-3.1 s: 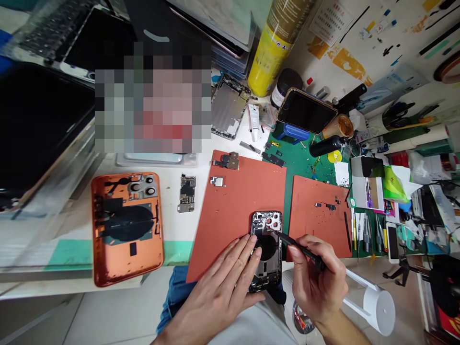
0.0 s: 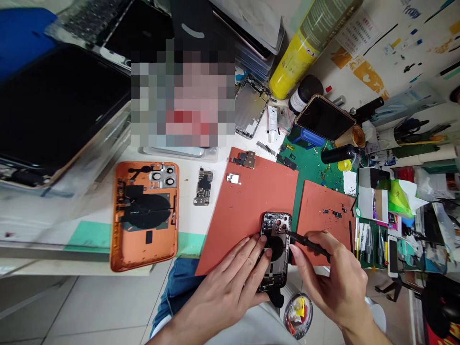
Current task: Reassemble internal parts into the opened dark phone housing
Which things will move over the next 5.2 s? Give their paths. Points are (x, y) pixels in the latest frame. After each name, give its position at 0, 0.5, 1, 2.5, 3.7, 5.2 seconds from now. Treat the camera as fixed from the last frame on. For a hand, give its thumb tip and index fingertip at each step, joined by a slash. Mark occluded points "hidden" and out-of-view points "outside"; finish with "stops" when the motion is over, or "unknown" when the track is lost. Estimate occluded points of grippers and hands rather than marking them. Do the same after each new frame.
black precision screwdriver: (309, 244) (311, 245) (313, 246) (327, 243) (357, 267) (365, 266)
left hand: (273, 296)/(268, 252) (273, 308)/(270, 254) (273, 310)/(270, 254) (280, 245)/(288, 238) (339, 201)/(328, 204) (335, 197)/(325, 200)

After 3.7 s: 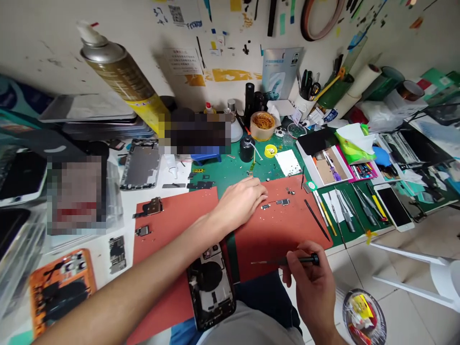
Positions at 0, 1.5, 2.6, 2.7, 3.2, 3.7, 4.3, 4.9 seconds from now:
black precision screwdriver: (289, 261) (289, 259) (289, 262) (289, 261) (237, 244) (220, 232) stops
small metal phone part: hidden hidden hidden hidden hidden hidden (203, 254) (199, 262)
left hand: (266, 194)/(264, 201) (269, 190)/(268, 195) (260, 187)/(271, 187) (252, 188)/(268, 187) (164, 300)/(180, 284) (188, 323)/(188, 302) (190, 316)/(190, 299) (190, 312)/(190, 297)
right hand: (289, 254)/(298, 251) (293, 250)/(297, 249) (293, 254)/(297, 255) (291, 258)/(297, 260) (240, 252)/(235, 256) (215, 254)/(210, 254) (209, 253)/(202, 256) (204, 258)/(203, 265)

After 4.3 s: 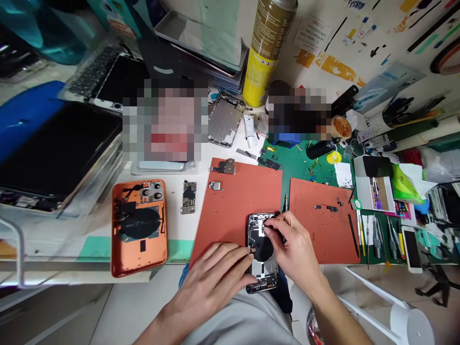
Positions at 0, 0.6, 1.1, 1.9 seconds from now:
small metal phone part: (264, 225) (267, 232) (300, 254) (305, 266)
left hand: (252, 274)/(255, 260) (249, 270)/(254, 258) (280, 273)/(281, 278) (304, 266)/(299, 282)
right hand: (271, 227)/(263, 226) (275, 230)/(271, 235) (302, 250)/(301, 253) (315, 262)/(304, 264)

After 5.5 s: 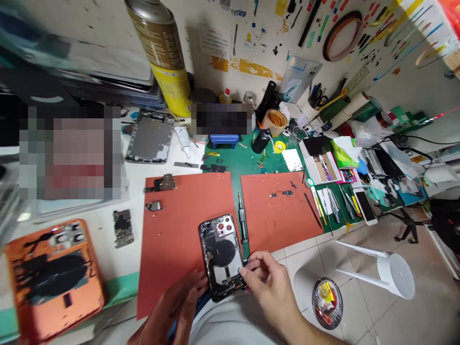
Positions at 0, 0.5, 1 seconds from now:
dark phone housing: (222, 257) (225, 260) (220, 277)
right hand: (242, 268)/(246, 266) (242, 281)/(243, 275) (240, 302)/(242, 289)

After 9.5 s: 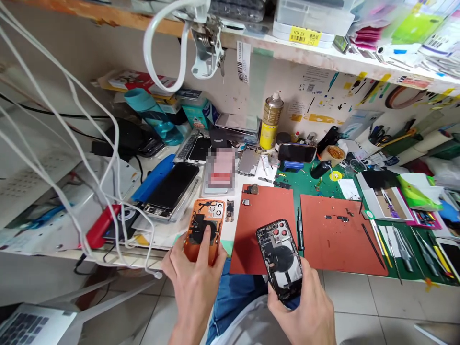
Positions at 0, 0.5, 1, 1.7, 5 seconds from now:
orange phone housing: (205, 230) (204, 229) (206, 230) (204, 231) (222, 225)
right hand: (276, 280)/(299, 256) (275, 279)/(298, 255) (274, 277)/(297, 255) (271, 276)/(294, 253) (359, 205)/(360, 202)

